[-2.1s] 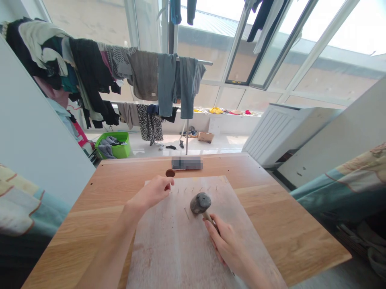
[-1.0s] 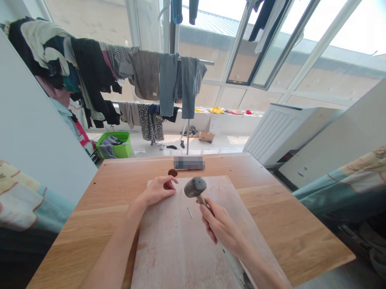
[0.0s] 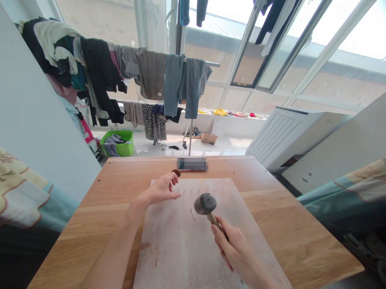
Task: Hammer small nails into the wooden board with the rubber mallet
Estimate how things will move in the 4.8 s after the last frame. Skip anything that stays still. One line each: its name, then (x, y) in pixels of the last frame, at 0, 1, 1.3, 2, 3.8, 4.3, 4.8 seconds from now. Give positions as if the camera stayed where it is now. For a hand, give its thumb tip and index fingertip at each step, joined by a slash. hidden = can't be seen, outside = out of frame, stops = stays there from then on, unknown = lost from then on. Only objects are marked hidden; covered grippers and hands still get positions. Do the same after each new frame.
rubber mallet: (219, 230) (225, 233) (225, 234) (209, 215) (227, 235) stops
pale wooden board: (200, 233) (200, 233) (200, 233) (200, 233) (250, 217) (260, 215) (191, 226)
small metal nail: (193, 214) (175, 186) (170, 191) (170, 192) hidden hidden (164, 189)
left hand: (180, 193)/(178, 185) (176, 191)/(179, 192) (169, 192)/(170, 192) (170, 192)/(171, 184) (233, 279)/(232, 239) (250, 248)/(249, 225) unknown
right hand: (210, 222)/(208, 231) (216, 225)/(213, 228) (216, 225)/(213, 229) (199, 204)/(198, 210) (302, 226)/(300, 218) (318, 227)/(315, 219) (266, 256)/(256, 238)

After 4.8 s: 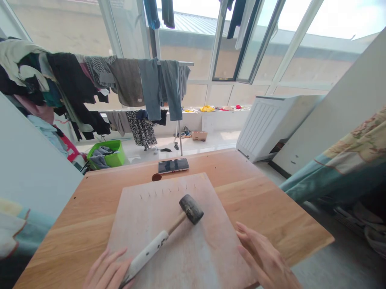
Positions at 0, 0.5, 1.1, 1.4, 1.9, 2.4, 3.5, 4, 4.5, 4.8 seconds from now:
rubber mallet: (165, 234) (165, 234) (165, 234) (165, 234) (165, 234) (165, 234) (165, 234) (165, 234) (165, 234) (212, 234)
pale wooden board: (175, 229) (172, 230) (172, 230) (172, 230) (172, 230) (172, 230) (121, 243) (134, 241) (174, 228) (174, 228)
small metal nail: (195, 187) (195, 187) (195, 187) (195, 187) (195, 187) (195, 187) (195, 187) (195, 187) (195, 187) (189, 195)
small metal nail: (156, 194) (156, 194) (156, 194) (156, 194) (156, 194) (147, 195) hidden hidden hidden hidden
small metal nail: (149, 196) (149, 196) (149, 196) (146, 196) (145, 196) hidden (171, 231) stops
small metal nail: (141, 197) (141, 197) (139, 197) hidden hidden hidden (167, 230) stops
right hand: (242, 247)/(234, 230) (224, 193)/(218, 190) (182, 188)/(181, 182) (177, 190)/(176, 184) (163, 193)/(163, 186) (159, 195)/(159, 192) (190, 236)/(181, 229) (199, 228)/(192, 228) (239, 229)/(239, 228) (205, 232)/(205, 237)

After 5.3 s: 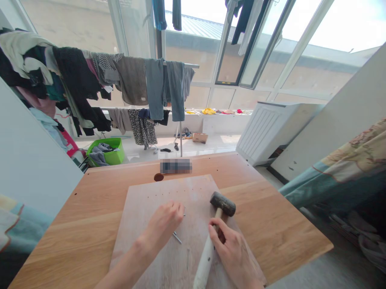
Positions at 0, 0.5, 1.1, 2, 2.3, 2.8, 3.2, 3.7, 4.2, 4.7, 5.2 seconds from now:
rubber mallet: (213, 231) (233, 219) (228, 219) (227, 210) (224, 210) (223, 211) (236, 198) (234, 203) (230, 221) (229, 219) (227, 219)
small metal nail: (183, 209) (194, 183) (202, 186) stops
small metal nail: (181, 212) (181, 212) (181, 212) (181, 212) (181, 212) (181, 212) (181, 212) (181, 212) (181, 212) (181, 212) (187, 205)
left hand: (171, 213)/(178, 216) (192, 186)/(197, 184) (200, 187)/(205, 188) (201, 188)/(204, 181) (201, 189)/(204, 178) (201, 189)/(204, 176) (201, 189)/(203, 178) (200, 189)/(202, 175) (200, 189)/(203, 176) (186, 198)/(189, 194) (179, 208)/(186, 210)
right hand: (210, 226)/(208, 229) (226, 213)/(227, 203) (218, 211)/(217, 202) (214, 192)/(214, 195) (211, 194)/(212, 196) (209, 194)/(211, 198) (223, 179)/(218, 178) (221, 188)/(217, 187) (218, 204)/(219, 212) stops

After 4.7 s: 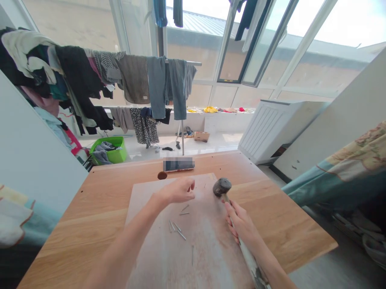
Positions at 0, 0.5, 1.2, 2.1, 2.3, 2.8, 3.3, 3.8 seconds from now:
rubber mallet: (233, 218) (231, 217) (232, 216) (224, 210) (218, 210) (226, 204) (231, 198) (229, 206)
small metal nail: (185, 208) (191, 203) (195, 186) stops
left hand: (189, 196)/(193, 193) (182, 206)/(189, 208) (193, 188)/(197, 188) (195, 187)/(198, 177) stops
right hand: (221, 202)/(224, 210) (221, 202)/(223, 210) (221, 202)/(222, 210) (212, 195)/(210, 197) (204, 194)/(207, 202) (214, 188)/(209, 187) (219, 181)/(214, 178) (219, 189)/(215, 188)

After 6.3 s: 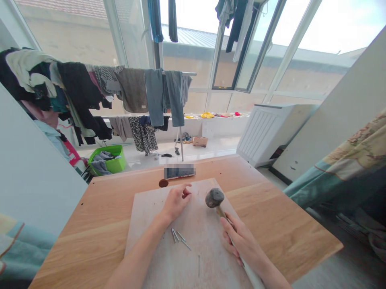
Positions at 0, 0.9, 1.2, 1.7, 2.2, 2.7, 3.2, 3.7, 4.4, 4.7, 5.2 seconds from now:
rubber mallet: (229, 226) (234, 199) (213, 215) (225, 229) (225, 229) (225, 230) (224, 230) (217, 214) (206, 208) (206, 213) (217, 231)
small metal nail: (173, 236) (173, 236) (173, 236) (173, 236) (183, 235) (181, 193) (183, 194) stops
left hand: (188, 196)/(193, 188) (189, 196)/(193, 186) (188, 196)/(193, 191) (182, 200)/(185, 197) (176, 238)/(181, 244) (181, 192)/(183, 192) (182, 196)/(184, 196) (182, 196)/(184, 189) (182, 196)/(185, 186) (182, 196)/(185, 186) (180, 250)/(182, 241)
right hand: (216, 216)/(216, 221) (220, 181)/(217, 188) (201, 205)/(200, 210) (215, 222)/(212, 220) (215, 223)/(212, 220) (217, 224)/(213, 220) (215, 222)/(212, 221) (206, 205)/(204, 209) (196, 198)/(191, 199) (196, 203)/(193, 206) (208, 228)/(206, 227)

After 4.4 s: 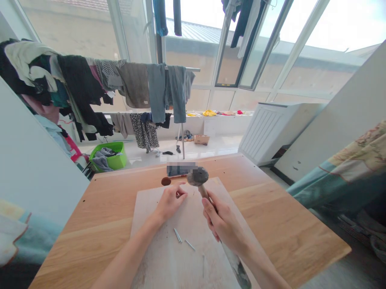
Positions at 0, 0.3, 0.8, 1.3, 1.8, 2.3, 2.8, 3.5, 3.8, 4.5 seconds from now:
rubber mallet: (212, 209) (212, 213) (222, 231) (222, 232) (222, 232) (222, 232) (222, 233) (214, 209) (204, 215) (211, 236)
small metal nail: (190, 245) (190, 245) (191, 243) (177, 196) stops
left hand: (185, 194)/(188, 185) (185, 195)/(188, 185) (184, 250)/(186, 241) (175, 201)/(180, 200) (174, 197)/(177, 203) (177, 197)/(182, 198) (177, 197)/(182, 193) (178, 197)/(182, 185) (178, 197)/(181, 184) (179, 199)/(181, 188)
right hand: (201, 198)/(196, 199) (201, 203)/(197, 205) (213, 228)/(210, 226) (212, 227)/(210, 226) (212, 228)/(209, 226) (213, 228)/(210, 228) (211, 228)/(210, 226) (203, 195)/(194, 192) (194, 206)/(191, 209) (202, 232)/(201, 227)

